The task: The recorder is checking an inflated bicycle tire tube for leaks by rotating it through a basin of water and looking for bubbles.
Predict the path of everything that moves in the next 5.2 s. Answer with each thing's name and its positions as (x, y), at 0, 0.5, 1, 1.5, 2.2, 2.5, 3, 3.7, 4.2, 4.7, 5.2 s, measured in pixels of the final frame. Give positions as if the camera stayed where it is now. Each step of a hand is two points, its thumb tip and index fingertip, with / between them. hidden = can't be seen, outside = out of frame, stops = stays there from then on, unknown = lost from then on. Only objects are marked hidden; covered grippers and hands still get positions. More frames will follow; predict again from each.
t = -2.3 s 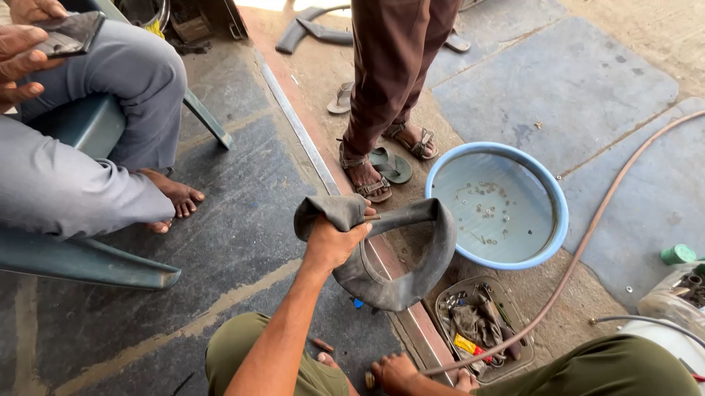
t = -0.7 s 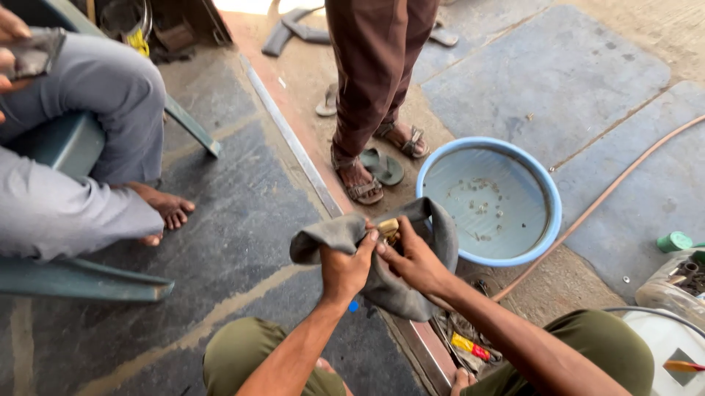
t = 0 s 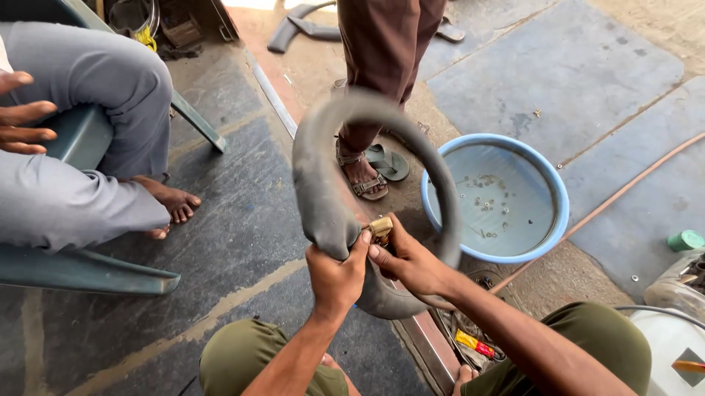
black rubber inner tube: (322, 198) (383, 147) (403, 142) (409, 143) (418, 147) (415, 141) (468, 178) (463, 184) (467, 182) (471, 183) (462, 156)
reddish air hose with brass nozzle: (578, 225) (584, 227) (587, 235) (590, 240) (591, 238) (592, 240) (622, 233) (611, 231) (607, 238) (610, 234) (600, 232)
left hand: (367, 233)/(365, 228) (350, 244)/(335, 228) (361, 244)/(349, 222) (367, 245)/(354, 225) (370, 248)/(358, 227) (369, 249)/(354, 224) (379, 283)/(362, 231) (403, 276)/(385, 219) (407, 265)/(388, 224) (399, 264)/(364, 214) (370, 239)/(340, 207)
right hand: (368, 249)/(369, 232) (367, 248)/(361, 237) (382, 251)/(374, 248) (382, 251)/(374, 248) (372, 258)/(363, 243) (371, 258)/(362, 236) (464, 248)/(434, 231) (441, 230)/(433, 245) (437, 233)/(432, 249) (437, 229)/(426, 239) (406, 211)/(394, 231)

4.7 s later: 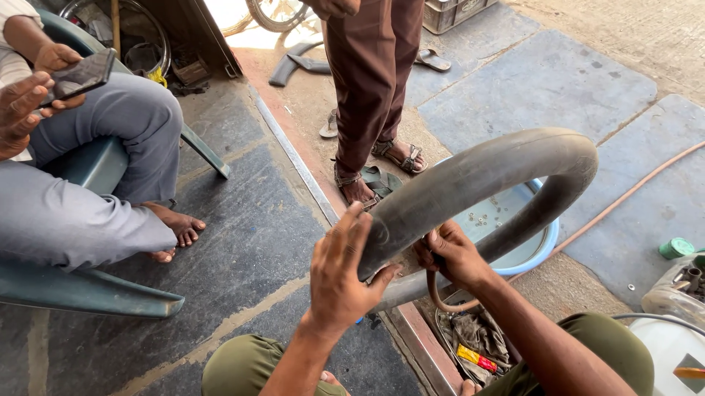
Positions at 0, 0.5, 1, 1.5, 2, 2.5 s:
black rubber inner tube: (457, 185) (449, 163) (437, 152) (432, 154) (421, 150) (418, 141)
reddish air hose with brass nozzle: (589, 225) (583, 227) (577, 226) (594, 241) stops
left hand: (396, 266)/(361, 217) (369, 245)/(339, 216) (368, 239)/(336, 215) (366, 241)/(334, 220) (362, 241)/(327, 219) (359, 241)/(320, 217)
right hand: (431, 232)/(422, 243) (402, 218)/(392, 238) (387, 232)/(372, 250) (375, 233)/(364, 251) (375, 231)/(367, 250) (369, 231)/(364, 251)

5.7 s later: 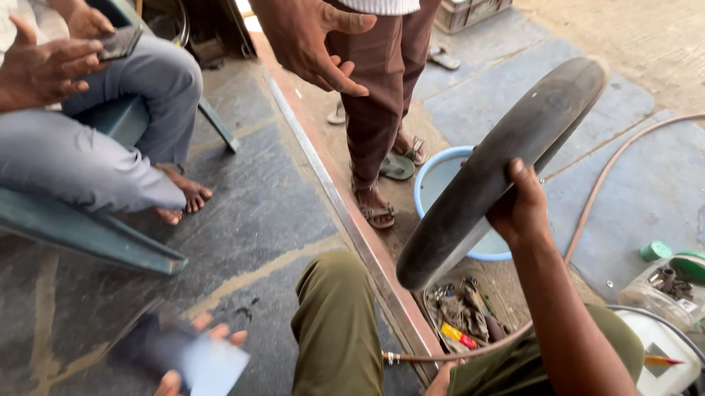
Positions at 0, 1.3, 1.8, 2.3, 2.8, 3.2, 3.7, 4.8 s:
black rubber inner tube: (496, 165) (480, 171) (473, 173) (472, 172) (470, 173) (478, 172) (488, 171) (501, 175)
black smartphone: (182, 354) (270, 299) (280, 303) (293, 310) (300, 314) (319, 321) (320, 321) (241, 317)
left hand: outside/(237, 344) (256, 290)/(287, 279) (269, 290)/(299, 286) (274, 289)/(320, 294) (278, 294)/(322, 289) (289, 333)/(327, 284) (294, 283)/(351, 301) (211, 304)/(253, 284)
right hand: (516, 163)/(490, 145) (499, 175)/(491, 150) (487, 179)/(485, 153) (493, 177)/(487, 152) (491, 176)/(488, 153) (499, 177)/(492, 151) (493, 187)/(507, 150) (509, 187)/(511, 158)

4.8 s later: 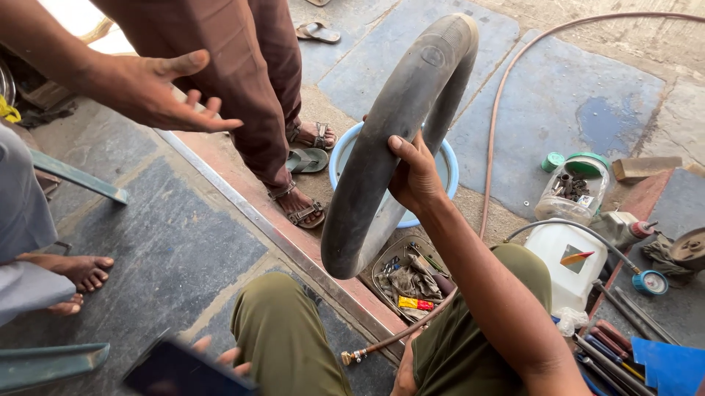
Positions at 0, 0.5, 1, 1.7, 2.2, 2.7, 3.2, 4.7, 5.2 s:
black rubber inner tube: (386, 132) (396, 126) (369, 138) (306, 132) (276, 111) (263, 34) (404, 195) (410, 217) (407, 215)
reddish air hose with brass nozzle: (488, 181) (488, 181) (488, 181) (495, 197) (505, 112) (510, 108) stops
right hand: (392, 142)/(391, 111) (409, 131)/(400, 112) (366, 170)/(370, 139) (385, 331)/(384, 327) (553, 225)/(544, 214) (524, 203)/(523, 173) (445, 212)/(426, 184) (450, 231)/(431, 217) (444, 224)/(429, 210)

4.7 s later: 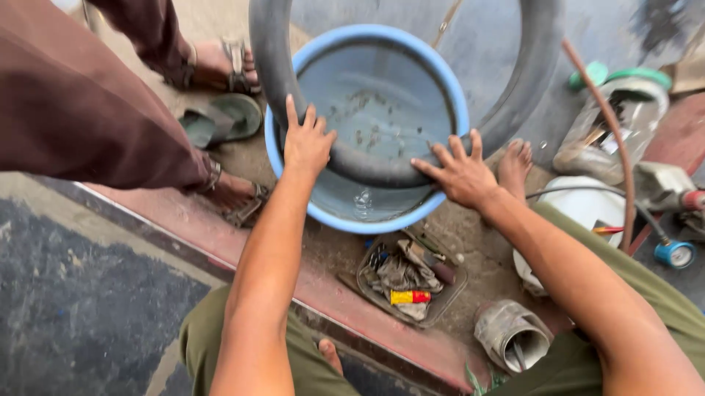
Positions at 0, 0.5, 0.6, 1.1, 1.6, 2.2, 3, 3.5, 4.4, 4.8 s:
black rubber inner tube: (386, 171) (381, 174) (381, 172) (388, 174) (383, 179) (379, 175) (390, 179) (390, 188) (377, 185) (375, 180)
left hand: (325, 150)/(330, 137) (311, 133)/(300, 110) (287, 119)/(255, 99) (343, 153)/(345, 143) (342, 160)/(344, 155) (339, 163)/(340, 154) (370, 201)/(373, 168) (316, 149)/(320, 139) (312, 155)/(314, 141) (310, 157)/(314, 140)
right hand: (439, 188)/(415, 171) (432, 176)/(410, 158) (431, 177)/(411, 157) (432, 176)/(412, 159) (428, 175)/(410, 162) (426, 175)/(409, 163) (435, 173)/(406, 164) (482, 170)/(445, 168) (435, 189)/(411, 167) (433, 181)/(408, 162)

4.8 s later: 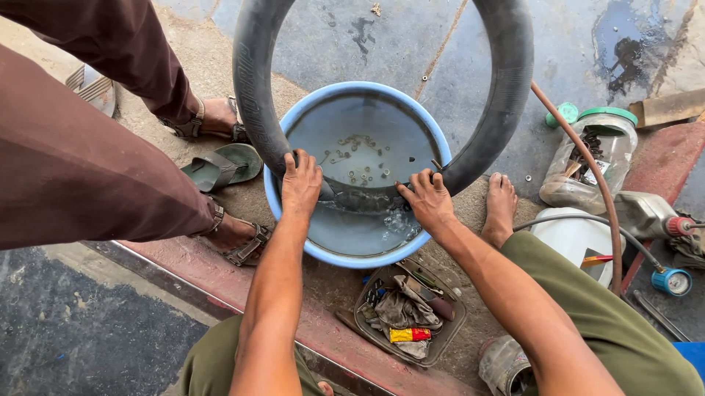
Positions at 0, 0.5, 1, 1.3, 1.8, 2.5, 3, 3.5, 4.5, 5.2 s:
black rubber inner tube: (369, 199) (365, 197) (355, 201) (362, 200) (368, 198) (367, 202) (366, 198) (367, 197) (369, 198) (394, 191)
left hand: (308, 180)/(311, 165) (304, 181)/(309, 164) (267, 166)/(271, 157) (281, 182)/(291, 164) (312, 185)/(314, 177) (316, 183)/(317, 174) (319, 177)/(316, 176) (316, 179)/(319, 170) (316, 181)/(318, 175) (310, 171)/(309, 167)
right hand: (423, 198)/(399, 181) (427, 191)/(397, 181) (432, 197)/(409, 171) (428, 192)/(415, 168) (424, 200)/(410, 172) (422, 195)/(411, 172) (424, 184)/(412, 172) (425, 187)/(413, 169) (429, 180)/(418, 170) (498, 144)/(489, 134)

